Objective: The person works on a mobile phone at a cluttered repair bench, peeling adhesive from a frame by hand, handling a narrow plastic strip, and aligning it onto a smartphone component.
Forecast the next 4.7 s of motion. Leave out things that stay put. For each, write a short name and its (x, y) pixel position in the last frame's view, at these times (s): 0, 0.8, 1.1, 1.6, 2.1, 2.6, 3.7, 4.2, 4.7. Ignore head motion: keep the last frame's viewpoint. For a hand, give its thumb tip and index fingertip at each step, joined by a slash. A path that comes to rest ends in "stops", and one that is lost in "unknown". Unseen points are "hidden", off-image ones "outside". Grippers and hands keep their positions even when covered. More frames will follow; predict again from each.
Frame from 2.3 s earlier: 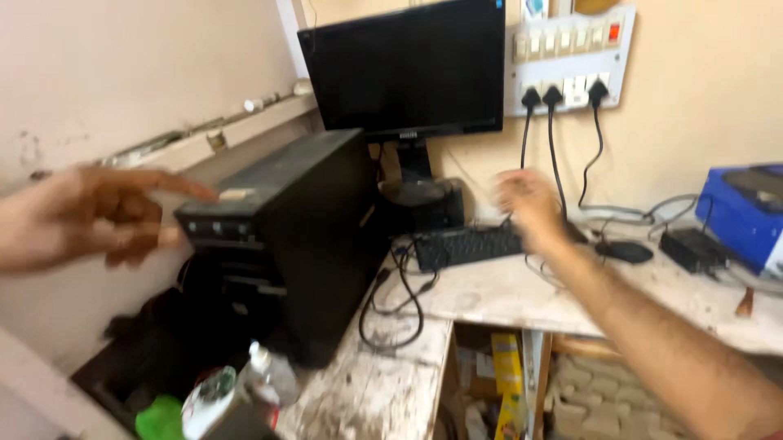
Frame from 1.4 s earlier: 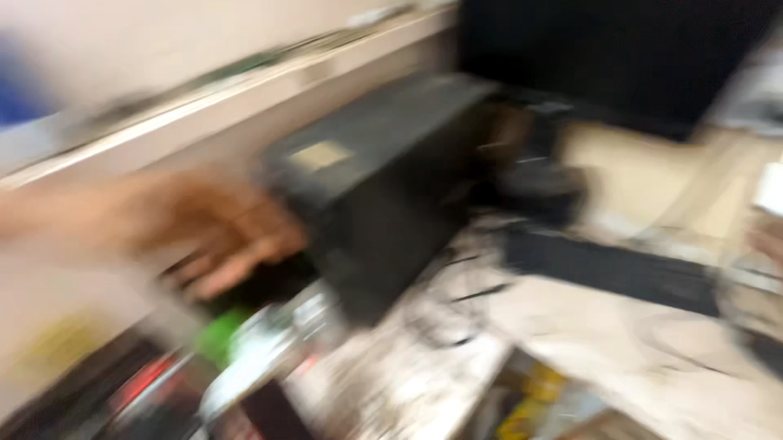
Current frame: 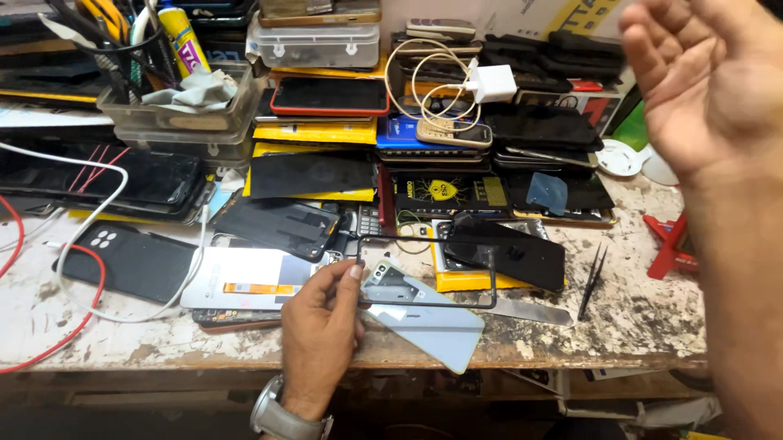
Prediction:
black phone frame: (427, 273) (406, 297) (414, 304) (400, 323) (395, 329) (389, 329) (350, 351) stops
white roll of narrow tape: hidden hidden hidden hidden hidden hidden (72, 350) outside outside
left hand: (357, 274)/(364, 270) (333, 297)/(342, 294) (349, 307)/(346, 291) (375, 305)/(358, 305) (372, 306)/(351, 301) (309, 424)/(284, 396) (85, 389)/(91, 374) (67, 380)/(72, 373) outside
right hand: outside (466, 272)/(460, 273) (473, 273)/(465, 271) (460, 285)/(453, 281) (460, 291)/(454, 285) (474, 286)/(470, 284) (454, 284)/(455, 279) (356, 411)/(354, 397) outside

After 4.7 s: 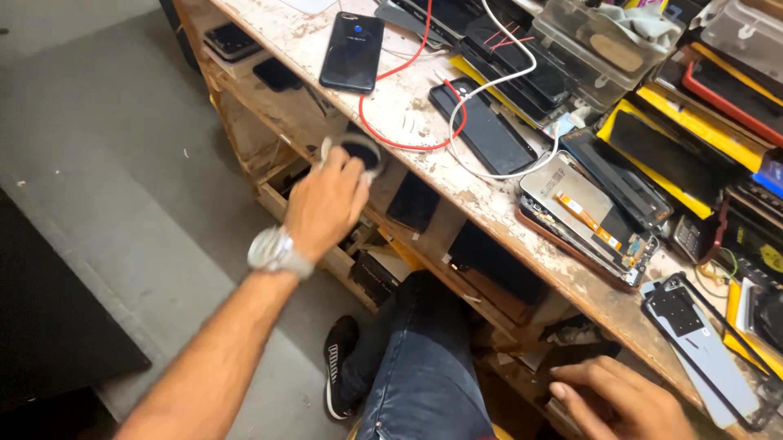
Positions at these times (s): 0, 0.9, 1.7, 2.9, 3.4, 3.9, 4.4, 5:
white roll of narrow tape: (355, 156) (480, 350) (523, 352) (504, 365) (519, 380) (515, 361) hidden hidden
small adhesive strip: hidden hidden hidden hidden hidden hidden (566, 412) (601, 434)
left hand: (368, 185)/(357, 182) (435, 328)/(428, 353) (483, 324)/(477, 353) (489, 356)/(465, 360) (511, 379)/(498, 386) (494, 358)/(487, 362) (436, 249)/(435, 239) (414, 246)/(418, 233)
right hand: (559, 391)/(558, 376) (517, 371)/(522, 359) (540, 381)/(552, 367) (533, 389)/(529, 391) (529, 389)/(521, 389) (520, 390)/(531, 382) (568, 426)/(580, 418) outside/(612, 437)

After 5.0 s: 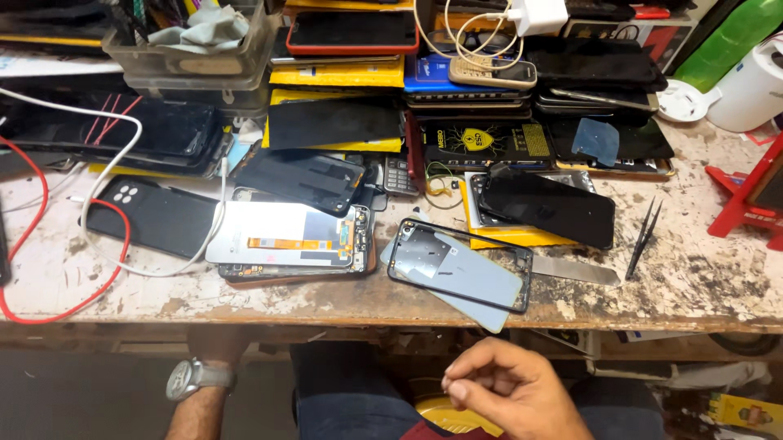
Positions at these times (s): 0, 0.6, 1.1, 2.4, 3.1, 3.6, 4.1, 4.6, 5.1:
small adhesive strip: (445, 381) (461, 348) (469, 353) (523, 366) (626, 336) (602, 331) (586, 328) (580, 327) (579, 328)
small white tape backing scrap: hidden hidden hidden (515, 334) (561, 306) (596, 285) stops
left hand: (246, 306)/(242, 291) (377, 385)/(378, 371) (465, 365)/(455, 352) (510, 341)/(510, 337) (594, 307)/(617, 296) (596, 338)/(603, 329) (578, 340)/(586, 326) (573, 337)/(579, 327) (571, 339)/(576, 329)
right hand: (458, 388)/(455, 375) (482, 351)/(478, 340) (488, 375)/(484, 358) (531, 369)/(541, 364) (647, 348)/(647, 335) (608, 345)/(608, 329) (595, 342)/(597, 326) stops

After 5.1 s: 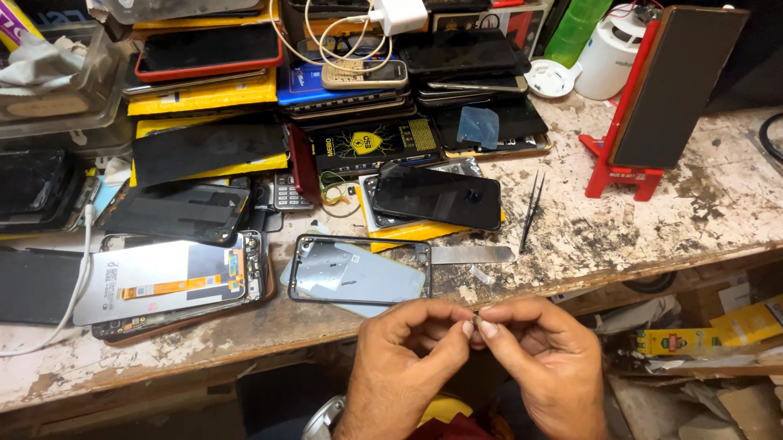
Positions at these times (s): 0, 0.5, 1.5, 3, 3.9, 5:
left hand: (466, 332)/(471, 319) (465, 331)/(468, 322) (465, 334)/(468, 322) (465, 330)/(472, 324) (466, 331)/(466, 326) (460, 335)/(461, 332)
right hand: (492, 330)/(490, 313) (491, 333)/(488, 316) (488, 336)/(487, 319) (494, 326)/(491, 310) (486, 331)/(491, 317) (476, 338)/(477, 323)

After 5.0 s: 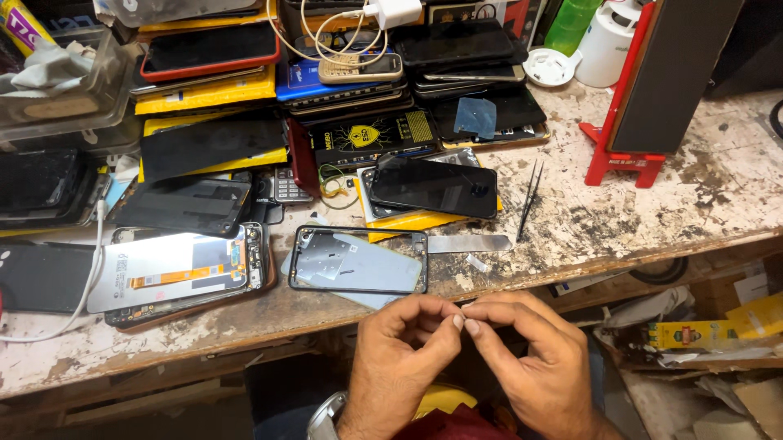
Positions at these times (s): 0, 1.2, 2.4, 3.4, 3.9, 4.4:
small adhesive strip: (462, 315) (461, 320) (471, 324) (569, 275) (509, 291) (503, 295)
left hand: (458, 324)/(459, 321) (456, 329)/(457, 329) (466, 333)/(461, 329) (523, 184)/(519, 187) (330, 228)/(327, 214) (344, 233)/(335, 225)
right hand: (473, 327)/(474, 312) (472, 334)/(471, 317) (483, 327)/(478, 321) (589, 276)/(578, 274) (525, 299)/(520, 290) (517, 303)/(514, 293)

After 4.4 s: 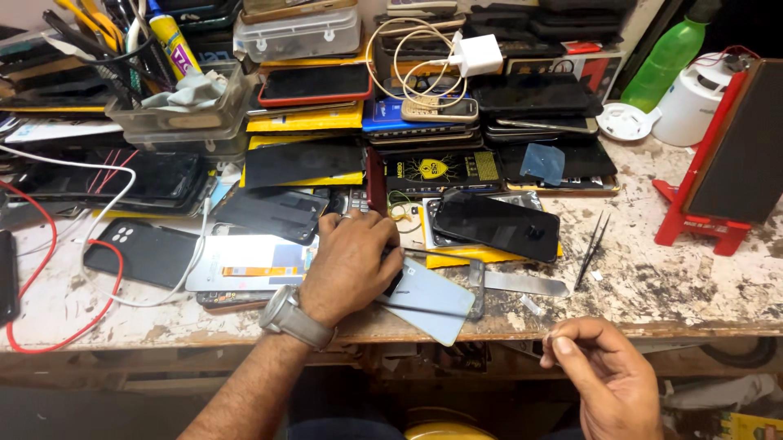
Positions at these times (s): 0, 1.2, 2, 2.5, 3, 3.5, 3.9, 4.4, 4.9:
black phone frame: (422, 282) (440, 320) (436, 335) (419, 347) (433, 328) (434, 322) (448, 338) (445, 336) (449, 344)
small adhesive strip: (548, 336) (439, 304) (429, 315) (429, 316) (429, 316) (429, 316) (433, 317) (437, 319) (447, 320)
left hand: (399, 252)/(392, 245) (408, 314)/(407, 301) (403, 319)/(389, 318) (406, 325)/(389, 320) (413, 333)/(394, 327) (415, 328)/(403, 317) (406, 335)/(426, 303) (414, 336)/(412, 317) (405, 335)/(430, 295)
right hand: (562, 346)/(560, 336) (446, 303)/(449, 292) (446, 322)/(435, 310) (446, 347)/(426, 314) (443, 346)/(435, 316) (438, 326)/(437, 304) (451, 327)/(442, 316) (448, 328)/(439, 313) (456, 337)/(446, 320)

